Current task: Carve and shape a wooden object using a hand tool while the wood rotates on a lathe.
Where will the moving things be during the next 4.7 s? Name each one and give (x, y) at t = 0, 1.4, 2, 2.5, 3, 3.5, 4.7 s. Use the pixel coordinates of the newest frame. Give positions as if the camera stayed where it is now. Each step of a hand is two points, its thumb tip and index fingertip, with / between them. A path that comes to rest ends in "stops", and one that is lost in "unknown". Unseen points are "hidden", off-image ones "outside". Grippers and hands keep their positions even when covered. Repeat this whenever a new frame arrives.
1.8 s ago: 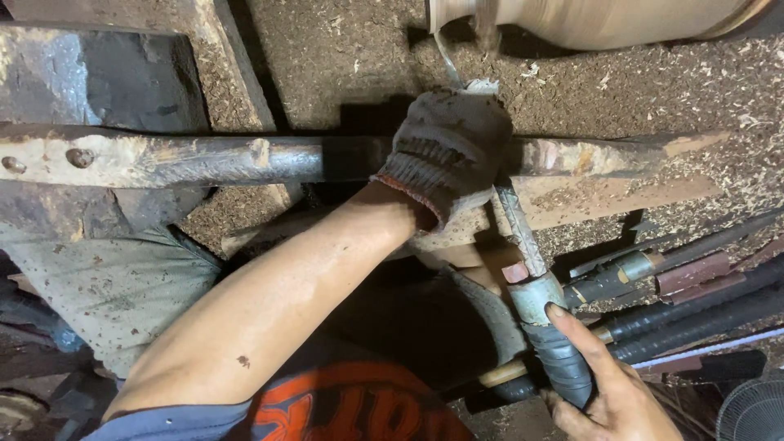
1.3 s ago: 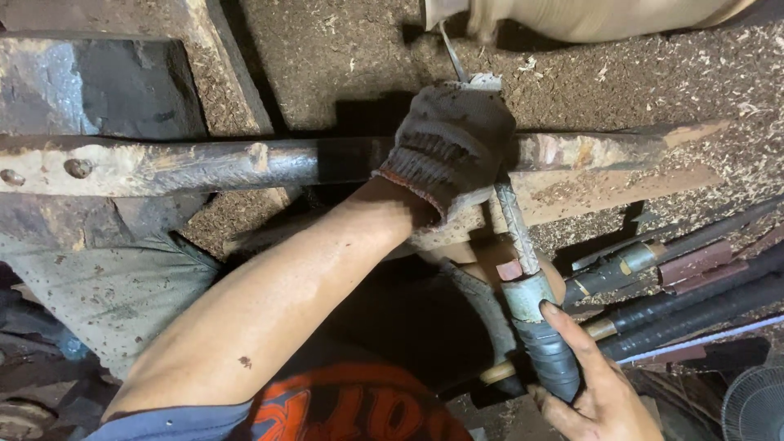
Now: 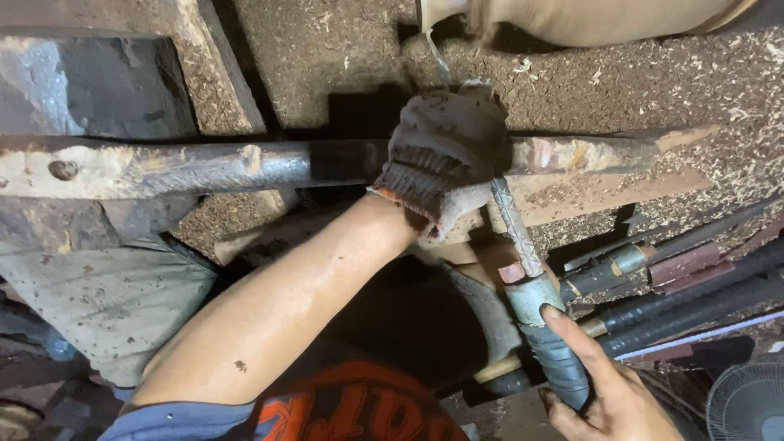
long turning chisel with black-wrapped handle: (532, 269) (531, 269) (515, 278) (509, 300) (513, 286) (499, 270) (454, 231)
left hand: (500, 138)/(486, 136) (503, 141)/(487, 145) (504, 149)/(492, 145) (476, 59)/outside (463, 18)/outside (477, 71)/(501, 35) (470, 121)/(466, 107)
right hand: (551, 400)/(554, 314) (550, 395)/(549, 306) (519, 405)/(531, 324) (506, 434)/(544, 340) (537, 415)/(527, 336) (517, 412)/(528, 334) (437, 370)/(479, 292)

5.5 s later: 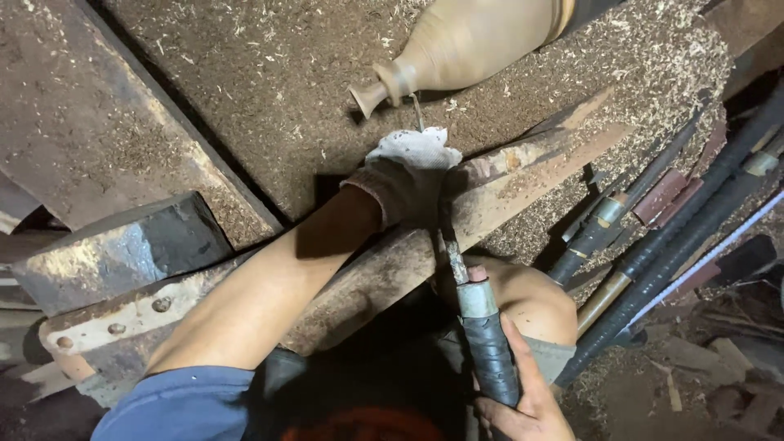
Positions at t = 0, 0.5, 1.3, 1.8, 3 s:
long turning chisel with black-wrapped handle: (462, 277) (461, 278) (469, 276) (465, 282) (479, 280)
left hand: (444, 202)/(447, 169) (445, 199)/(450, 170) (433, 196)/(428, 172) (442, 200)/(438, 186) (445, 204)/(443, 185)
right hand: (483, 412)/(503, 323) (491, 408)/(505, 323) (518, 393)/(520, 318) (493, 412)/(509, 330) (516, 401)/(522, 317)

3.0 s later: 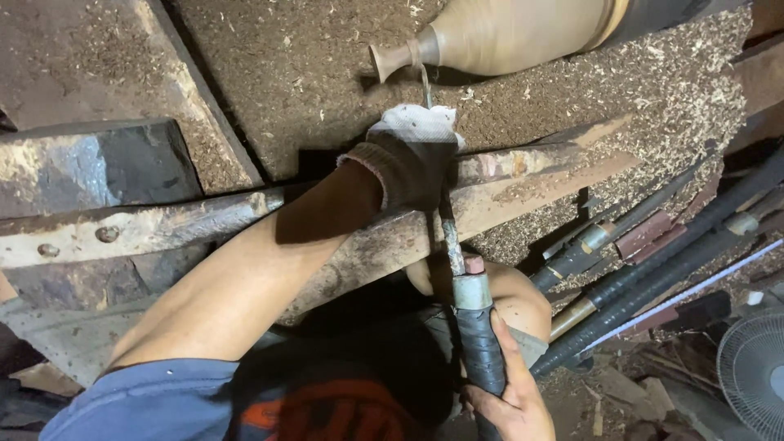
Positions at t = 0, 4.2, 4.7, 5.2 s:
long turning chisel with black-wrapped handle: (458, 268) (425, 299) (432, 295) (439, 301)
left hand: (438, 182)/(439, 162) (407, 208)/(426, 187) (421, 198)/(427, 180) (428, 195)/(430, 176)

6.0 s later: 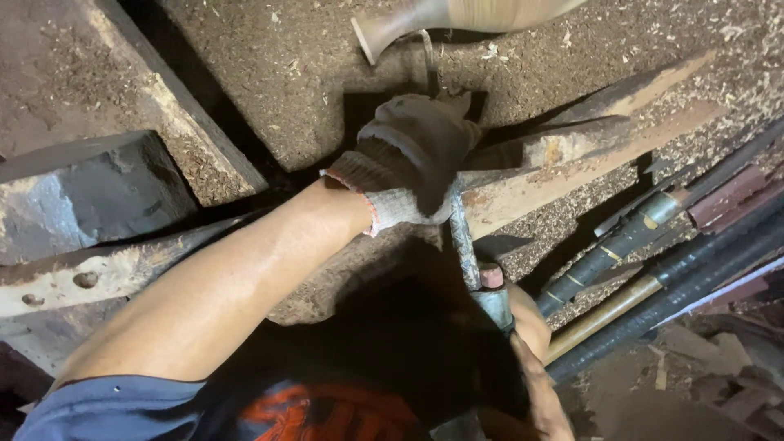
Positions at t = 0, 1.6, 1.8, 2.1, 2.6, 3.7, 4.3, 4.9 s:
long turning chisel with black-wrapped handle: (473, 282) (477, 277) (481, 279) (488, 278) (495, 278) (500, 310) (539, 286) (576, 231)
left hand: (442, 165)/(442, 144) (447, 179)/(459, 149) (454, 179)/(463, 149) (455, 167)/(466, 142) (461, 168)/(469, 137) (403, 49)/(361, 29) (446, 106)/(419, 73) (501, 124)/(490, 123)

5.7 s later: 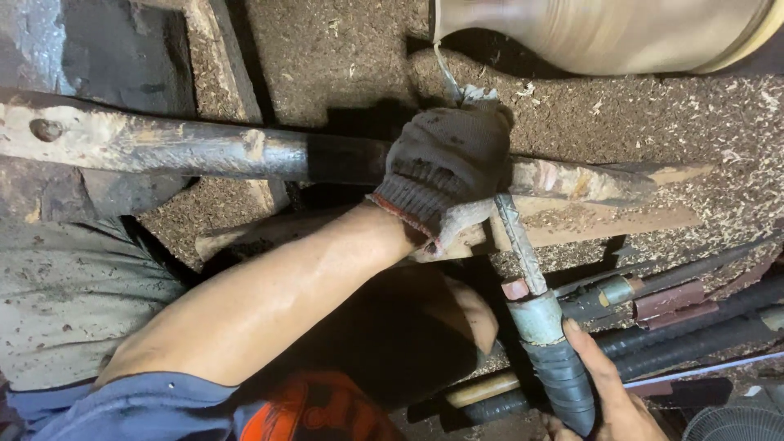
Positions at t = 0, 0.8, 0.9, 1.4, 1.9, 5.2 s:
long turning chisel with black-wrapped handle: (537, 287) (525, 289) (524, 288) (517, 294) (510, 297) (538, 265)
left hand: (502, 149)/(494, 133) (499, 146)/(491, 144) (500, 146)/(493, 144) (506, 151)/(505, 144) (520, 147)/(518, 141) (508, 142)/(509, 120)
right hand: (556, 416)/(581, 333) (529, 417)/(562, 327) (528, 418)/(561, 328) (515, 425)/(548, 335) (492, 433)/(535, 342) unknown

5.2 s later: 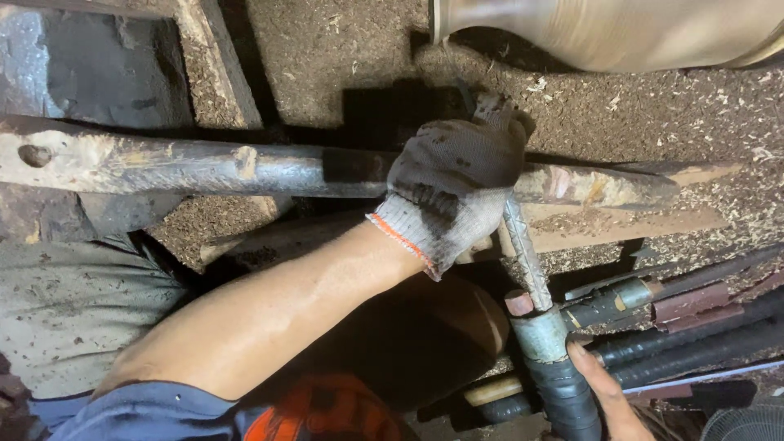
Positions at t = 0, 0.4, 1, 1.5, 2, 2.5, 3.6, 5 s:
long turning chisel with black-wrapped handle: (540, 301) (532, 311) (522, 315) (509, 321) (479, 326) (483, 314) (461, 306) (472, 297)
left hand: (509, 170)/(511, 145) (518, 171)/(510, 153) (520, 160)/(515, 146) (509, 172)/(518, 147) (501, 176)/(499, 175) (501, 187)/(482, 167) (494, 182)/(497, 171) (521, 190)/(523, 172)

